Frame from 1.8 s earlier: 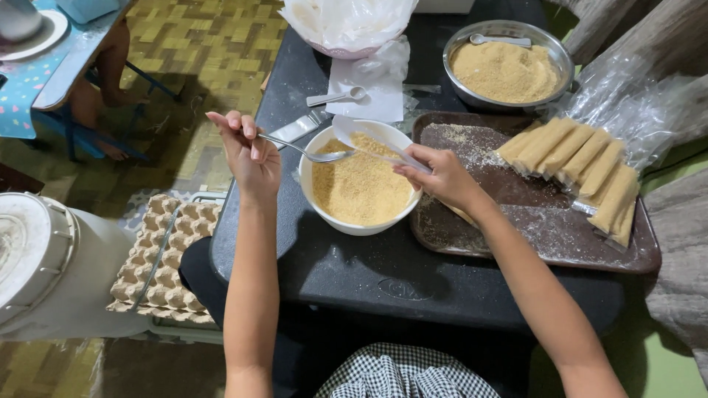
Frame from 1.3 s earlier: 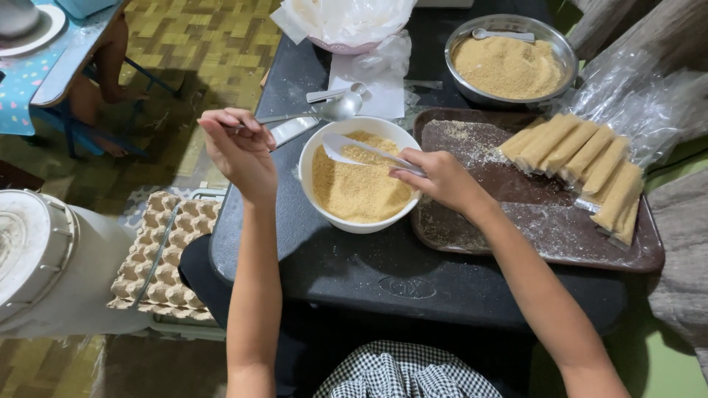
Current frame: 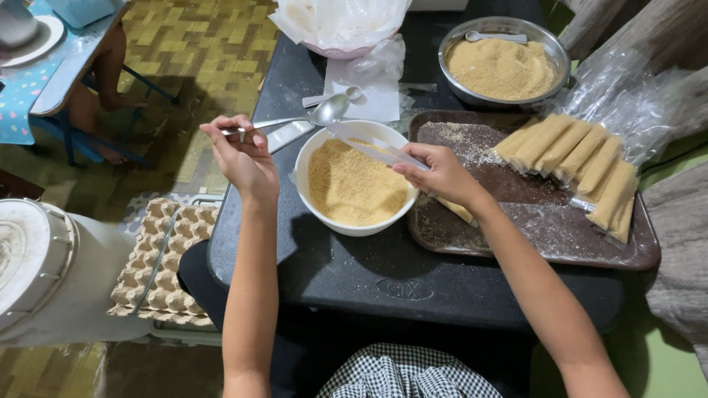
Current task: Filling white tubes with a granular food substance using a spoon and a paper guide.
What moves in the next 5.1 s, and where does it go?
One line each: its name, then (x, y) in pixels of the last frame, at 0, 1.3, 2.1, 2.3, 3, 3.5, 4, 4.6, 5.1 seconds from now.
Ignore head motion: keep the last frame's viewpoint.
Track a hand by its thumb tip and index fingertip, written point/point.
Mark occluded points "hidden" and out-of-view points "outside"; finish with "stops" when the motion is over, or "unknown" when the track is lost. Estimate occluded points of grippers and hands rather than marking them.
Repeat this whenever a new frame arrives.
metal spoon: (297, 119) (294, 124) (296, 126) (297, 127) (299, 129) (301, 130) (300, 130) (316, 143) (311, 144)
rolled white paper guide: (376, 147) (387, 122) (397, 114) (398, 111) (397, 108) (449, 75) (509, 55) (614, 52) (425, 71)
clear plastic tube with tan granules: (457, 210) (457, 213) hidden hidden (448, 204) (454, 200) (464, 189) (493, 188) (467, 212)
left hand: (200, 129)/(228, 124) (207, 130)/(233, 127) (210, 130)/(236, 127) (211, 130)/(237, 127) (211, 129)/(238, 128) (213, 129)/(239, 128) (214, 128)/(241, 128) (235, 119)/(263, 128) (232, 122)/(265, 127)
right hand: (394, 168)/(397, 174) (404, 152)/(402, 155) (410, 152)/(408, 157) (410, 151)/(408, 156) (409, 149)/(406, 161) (456, 126)/(430, 120) (501, 103)/(466, 94) (601, 80)/(560, 83) (451, 128)/(432, 114)

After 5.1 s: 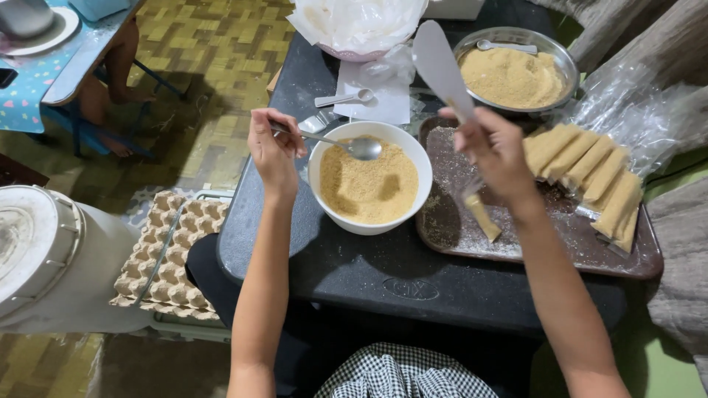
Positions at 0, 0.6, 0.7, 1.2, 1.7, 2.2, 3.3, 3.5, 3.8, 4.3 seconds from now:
metal spoon: (326, 139) (341, 170) (342, 170) (341, 170) (339, 159) (342, 158) (326, 158) (327, 158) (338, 158) (336, 161)
rolled white paper guide: (442, 72) (387, 136) (385, 138) (380, 138) (371, 155) (366, 161) (370, 158) (371, 158) (376, 152) (386, 139)
clear plastic tube with tan granules: (478, 210) (465, 215) (465, 216) (461, 214) stops
left hand: (252, 114)/(282, 120) (303, 122)/(327, 145) (305, 122)/(328, 146) (267, 113)/(294, 127) (253, 117)/(280, 123) (257, 116)/(284, 127) (231, 118)/(257, 128) (233, 118)/(260, 127) (248, 117)/(275, 128) (247, 118)/(272, 128)
right hand: (466, 127)/(447, 114) (422, 150)/(407, 162) (420, 152)/(405, 160) (418, 155)/(401, 164) (407, 164)/(419, 188) (408, 166)/(414, 188) (408, 164)/(417, 189) (409, 163)/(415, 188) (410, 158)/(412, 184) (419, 150)/(401, 161)

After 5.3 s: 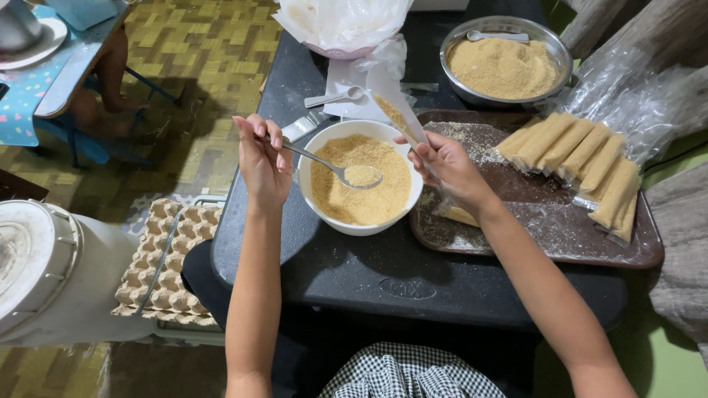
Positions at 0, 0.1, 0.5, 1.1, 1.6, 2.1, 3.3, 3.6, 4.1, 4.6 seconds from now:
metal spoon: (325, 164) (325, 164) (325, 164) (325, 165) (324, 173) (330, 165) (306, 156) stops
rolled white paper guide: (396, 108) (397, 107) (401, 107) (394, 113) (363, 177) (362, 169) (369, 157) (382, 125) (407, 107) (417, 102)
left hand: (234, 123)/(260, 133) (233, 123)/(260, 133) (234, 123)/(261, 133) (234, 124)/(261, 134) (229, 130)/(257, 137) (244, 125)/(271, 135) (228, 127)/(252, 129) (225, 127)/(247, 126) stops
right hand: (418, 144)/(399, 144) (419, 144)/(401, 144) (419, 146)/(402, 144) (410, 154)/(402, 158) (392, 187)/(385, 186) (389, 185)/(400, 200) (392, 176)/(402, 196) (409, 154)/(404, 169) (424, 138)/(408, 139) (426, 137)/(411, 135)

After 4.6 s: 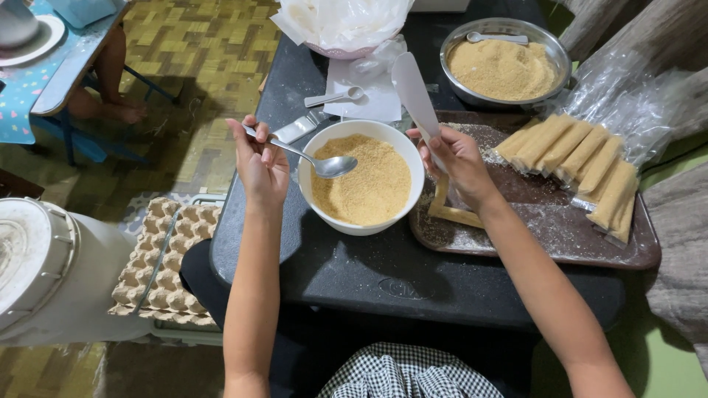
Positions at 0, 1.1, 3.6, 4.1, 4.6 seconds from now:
metal spoon: (302, 155) (321, 154) (331, 163) stops
rolled white paper guide: (418, 104) (437, 83) hidden hidden hidden
clear plastic tube with tan granules: (447, 211) (461, 207) hidden hidden (621, 181)
left hand: (227, 126)/(250, 122) (250, 130)/(286, 131) (263, 128)/(295, 133) (262, 129)/(294, 133) (269, 128)/(296, 136)
right hand: (427, 139)/(411, 136) (450, 131)/(434, 126) unknown

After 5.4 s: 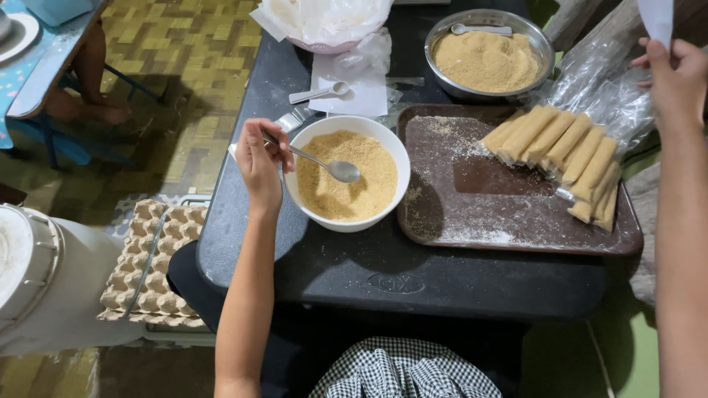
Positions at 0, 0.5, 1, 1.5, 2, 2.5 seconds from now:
metal spoon: (313, 159) (312, 160) (316, 168) (313, 168) (324, 175) (324, 175)
rolled white paper guide: (657, 22) (685, 42) (379, 123) (332, 152) (329, 162) (325, 171)
left hand: (251, 125)/(279, 134) (250, 126)/(279, 134) (255, 121)/(287, 135) (255, 124)/(291, 138) (261, 128)/(291, 137) (291, 162)/(284, 165)
right hand: (650, 41)/(640, 44) (701, 1)/(672, 14) (401, 153)/(399, 155) (348, 186)/(350, 179) (352, 187)/(355, 182) (351, 187)/(359, 186)

